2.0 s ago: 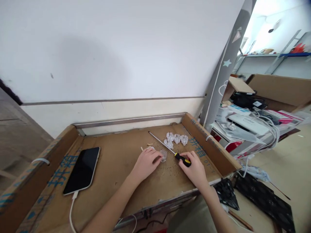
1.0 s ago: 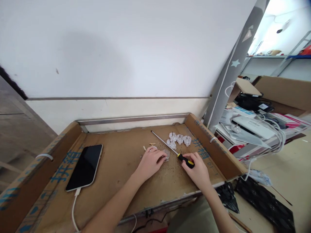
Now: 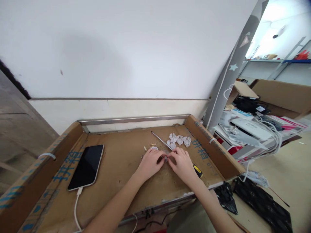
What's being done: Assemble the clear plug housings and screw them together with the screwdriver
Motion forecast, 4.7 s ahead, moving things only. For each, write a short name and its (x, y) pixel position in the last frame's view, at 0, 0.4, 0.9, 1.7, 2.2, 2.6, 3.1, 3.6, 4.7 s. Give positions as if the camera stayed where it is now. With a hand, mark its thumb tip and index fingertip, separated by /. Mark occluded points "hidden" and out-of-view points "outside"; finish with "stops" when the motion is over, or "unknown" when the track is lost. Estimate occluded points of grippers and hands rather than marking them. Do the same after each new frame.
black and yellow screwdriver: (195, 168) (195, 168) (181, 158) (212, 143) (191, 142) (191, 141) (190, 140) (179, 133) (175, 125)
right hand: (170, 159)/(169, 158) (169, 158)/(169, 158) (191, 172)/(190, 163) (237, 112)/(246, 122) (203, 112)/(209, 121) (202, 112)/(208, 120) (202, 111)/(208, 118) (190, 112)/(191, 98) (176, 121)/(178, 109)

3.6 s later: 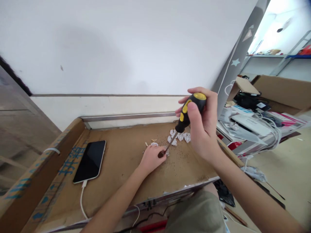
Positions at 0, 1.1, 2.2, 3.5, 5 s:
black and yellow screwdriver: (181, 126) (176, 119) (179, 122) (178, 126) (188, 130)
right hand: (191, 104)/(192, 91) (178, 114)/(179, 103) (184, 121)/(183, 105) (169, 95)/(180, 108) (194, 93)/(200, 111)

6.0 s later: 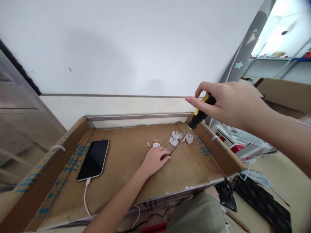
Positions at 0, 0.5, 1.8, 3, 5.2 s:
black and yellow screwdriver: (193, 123) (189, 121) (187, 126) (187, 125) (192, 162)
right hand: (189, 102)/(198, 99) (190, 114)/(190, 101) (189, 119)/(191, 104) (191, 116)/(192, 105) (200, 177)/(204, 169)

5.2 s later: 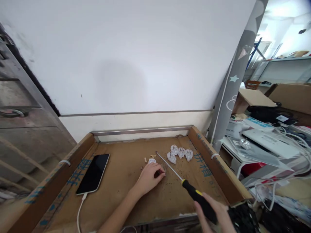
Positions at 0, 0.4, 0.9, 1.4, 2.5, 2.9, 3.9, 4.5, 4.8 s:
black and yellow screwdriver: (186, 184) (179, 184) (179, 184) (180, 182) (179, 184) (180, 183) (185, 180) stops
clear plug housing: (162, 172) (155, 160) (148, 155) (147, 154) (145, 156) (147, 158) (160, 152) (160, 151) (155, 152)
small brass plug pin: (145, 160) hidden hidden hidden hidden hidden (145, 159) (144, 158) (146, 154)
left hand: (164, 174)/(164, 175) (157, 166)/(158, 165) (151, 163)/(152, 160) (149, 162)/(151, 159) (147, 163)/(149, 160) (149, 164)/(150, 160) (143, 161)/(145, 159) (143, 160)/(143, 160) (144, 157)/(145, 156)
right hand: (191, 205)/(196, 195) (186, 198)/(187, 198) (185, 198)/(187, 199) (184, 197)/(187, 198) (183, 198)/(185, 197) (183, 197)/(186, 191) (159, 149)/(160, 148) (158, 149)/(157, 149) (154, 152)/(154, 149)

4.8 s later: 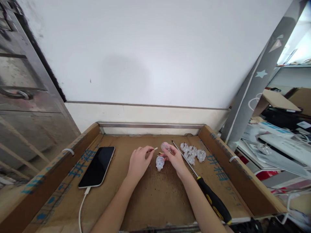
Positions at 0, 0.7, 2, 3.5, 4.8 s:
small brass plug pin: hidden hidden (160, 155) (158, 150) hidden
left hand: (153, 152)/(154, 152) (156, 151)/(158, 150) (158, 157)/(159, 156) (158, 153)/(159, 150) (158, 154)/(160, 151)

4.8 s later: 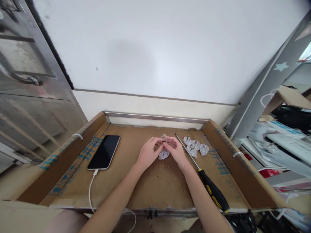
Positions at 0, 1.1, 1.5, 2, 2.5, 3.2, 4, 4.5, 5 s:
clear plug housing: (164, 139) (164, 139) (164, 140) (171, 138) (169, 137) (166, 138) stops
right hand: (165, 141)/(163, 138) (165, 140)/(164, 138) (165, 141)/(163, 139) (174, 137)/(172, 136) (170, 138)/(171, 134) (165, 141)/(167, 136) stops

